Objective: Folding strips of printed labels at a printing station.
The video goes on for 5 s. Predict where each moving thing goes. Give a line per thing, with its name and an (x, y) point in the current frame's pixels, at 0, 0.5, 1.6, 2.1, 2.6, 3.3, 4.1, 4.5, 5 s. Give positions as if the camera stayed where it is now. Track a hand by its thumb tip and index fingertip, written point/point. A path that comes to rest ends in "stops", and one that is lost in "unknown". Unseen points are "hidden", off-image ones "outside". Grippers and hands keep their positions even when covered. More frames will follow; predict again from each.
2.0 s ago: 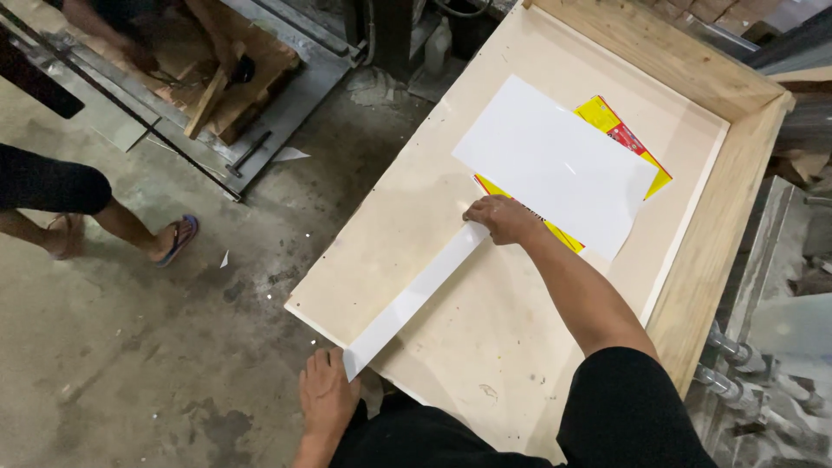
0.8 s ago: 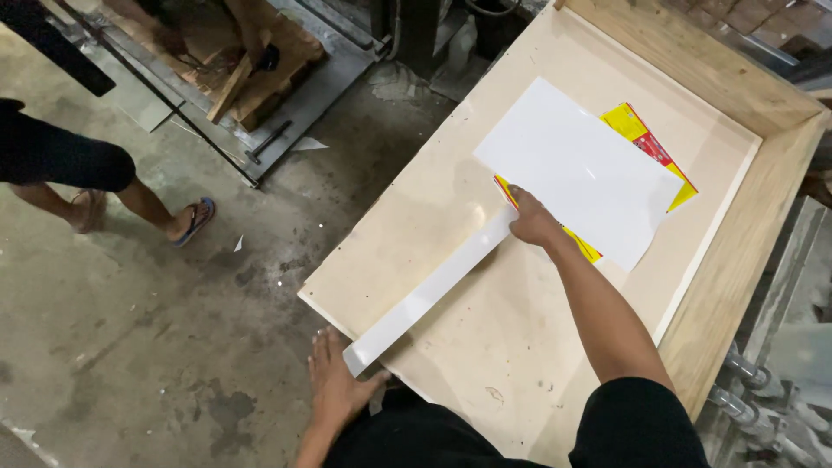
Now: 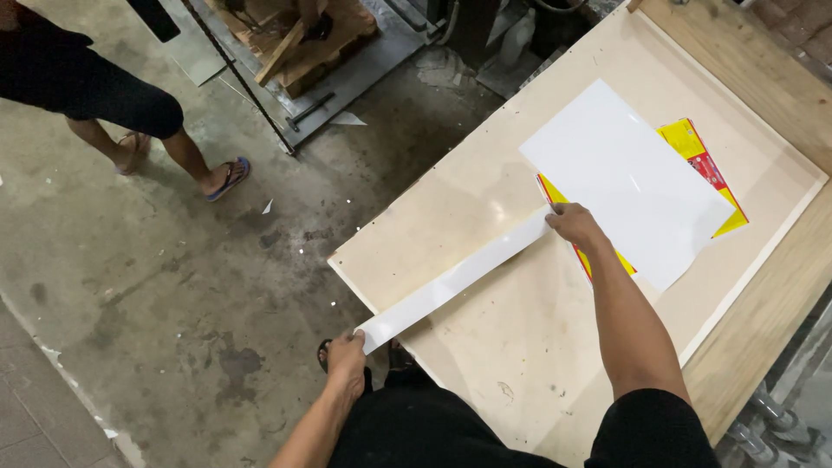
stack of long white paper strips: (456, 279) (458, 271) (472, 263) stops
left hand: (361, 329)/(365, 331) (379, 330)/(375, 331) (384, 319)/(384, 320) (385, 312)/(380, 319) (384, 318)/(379, 319) (377, 316)/(368, 320) stops
right hand: (548, 217)/(554, 208) (548, 211)/(552, 202) (421, 225)/(420, 201) (456, 255)/(470, 225) (468, 259)/(463, 233) (461, 261)/(450, 238) (462, 263)/(452, 243) (460, 280)/(458, 258) (462, 279)/(459, 258)

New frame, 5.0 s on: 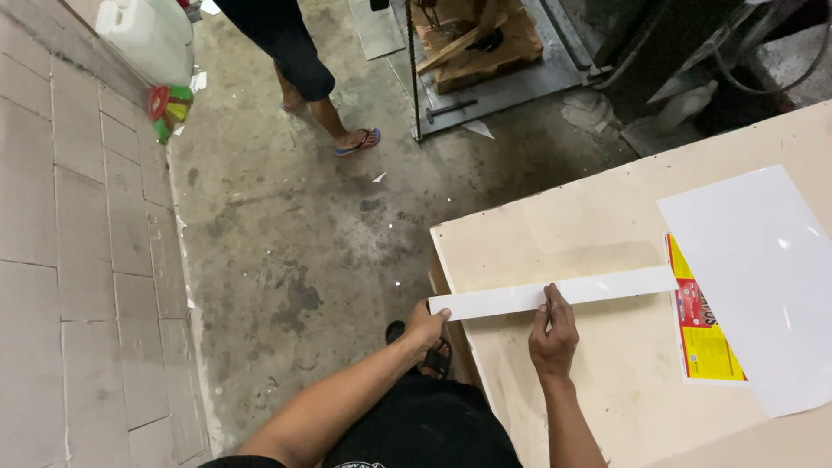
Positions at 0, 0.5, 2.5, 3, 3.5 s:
stack of long white paper strips: (554, 294) (558, 295) (456, 311) (487, 298) (480, 281)
left hand: (447, 308)/(439, 303) (451, 307)/(442, 304) (373, 251)/(371, 251) unknown
right hand: (546, 306)/(551, 285) (551, 305)/(561, 279) (570, 388)/(581, 385) (542, 400)/(556, 411) (529, 412)/(546, 423)

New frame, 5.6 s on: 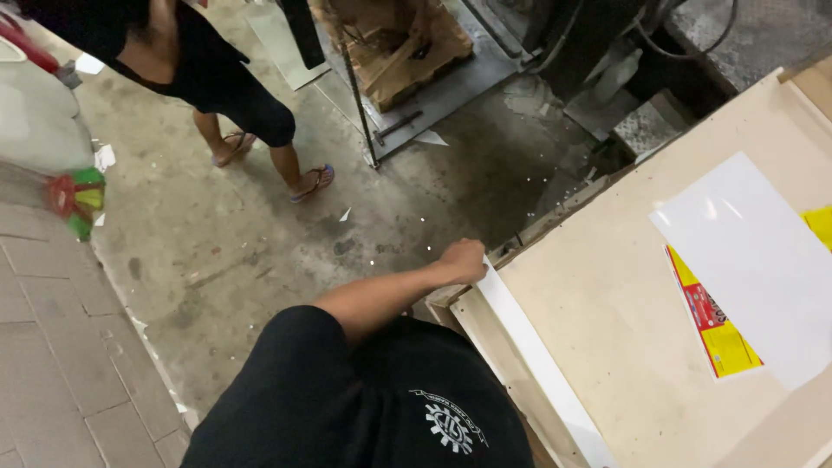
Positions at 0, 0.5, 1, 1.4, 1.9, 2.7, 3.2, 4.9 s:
stack of long white paper strips: (539, 364) (539, 363) (555, 377) (553, 363) (556, 361) (558, 360) (554, 360) (539, 363)
left hand: (484, 268)/(476, 261) (481, 270)/(475, 264) (488, 272)/(484, 265) (494, 262)/(490, 251) (497, 262)/(491, 253) (496, 260)/(492, 254) (495, 256)/(491, 253) (492, 274)/(474, 270)

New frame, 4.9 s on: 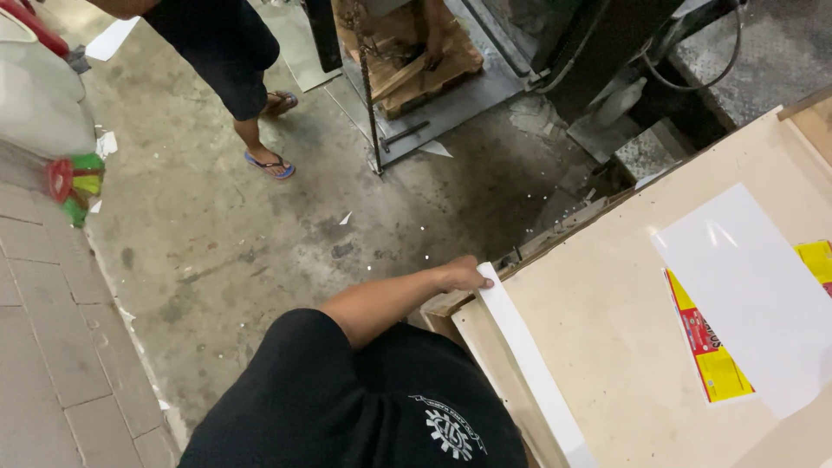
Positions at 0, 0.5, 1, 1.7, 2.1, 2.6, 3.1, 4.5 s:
stack of long white paper strips: (537, 374) (531, 370) (547, 377) (567, 355) (565, 337) (567, 343) (557, 336) (563, 343)
left hand: (494, 283)/(476, 279) (490, 287)/(473, 281) (492, 284)/(480, 283) (492, 269)/(479, 269) (490, 264)/(473, 264) (489, 268)/(477, 263) (484, 261)/(472, 256) (492, 270)/(473, 256)

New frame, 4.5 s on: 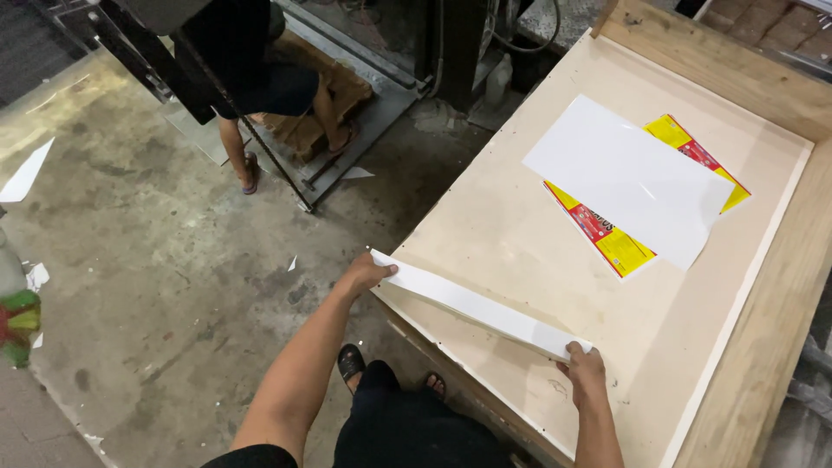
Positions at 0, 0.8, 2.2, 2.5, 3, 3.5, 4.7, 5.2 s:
stack of long white paper strips: (480, 308) (479, 306) (457, 298) (458, 298) (458, 298) (452, 298) (494, 314) (494, 311)
left hand: (395, 267)/(378, 262) (395, 269)/(378, 263) (388, 268)/(375, 265) (386, 270)/(370, 269) (387, 271)/(370, 269) (383, 271)/(370, 276) (403, 258)/(382, 264) (414, 306)/(431, 248)
right hand: (570, 343)/(572, 345) (571, 342)/(572, 344) (569, 329)/(571, 334) (571, 330)/(574, 338) (571, 331)/(574, 336) (571, 329)/(575, 334) (596, 360)/(596, 358) (578, 379)/(601, 323)

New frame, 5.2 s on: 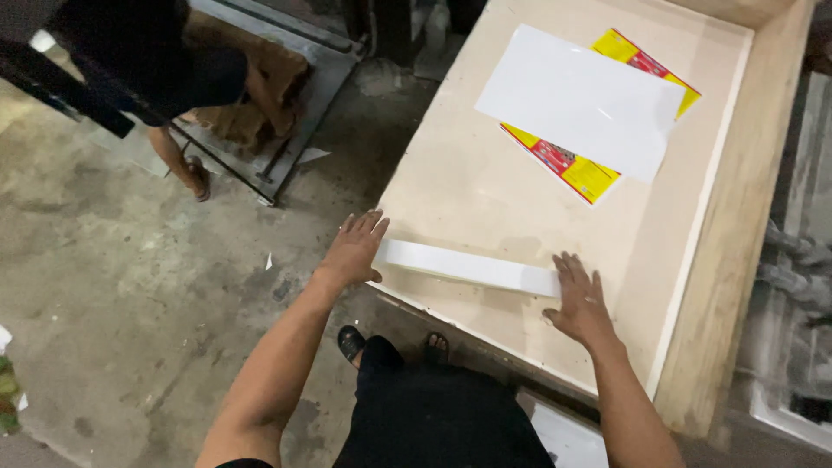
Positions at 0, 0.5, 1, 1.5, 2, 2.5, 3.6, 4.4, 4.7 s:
stack of long white paper strips: (458, 266) (445, 254) (444, 257) (444, 264) stops
left hand: (377, 279)/(381, 217) (384, 262)/(388, 241) (374, 262)/(380, 240) (372, 261)/(379, 246) (371, 257)/(379, 245) (371, 253)/(380, 243) (372, 272)/(344, 255) (390, 278)/(360, 262) (389, 277)/(360, 263)
right hand: (547, 312)/(559, 256) (549, 289)/(546, 262) (546, 289)/(545, 262) (545, 292)/(542, 272) (541, 293)/(537, 269) (541, 293)/(537, 270) (556, 319)/(603, 296) (561, 312)/(596, 292) (566, 307)/(600, 287)

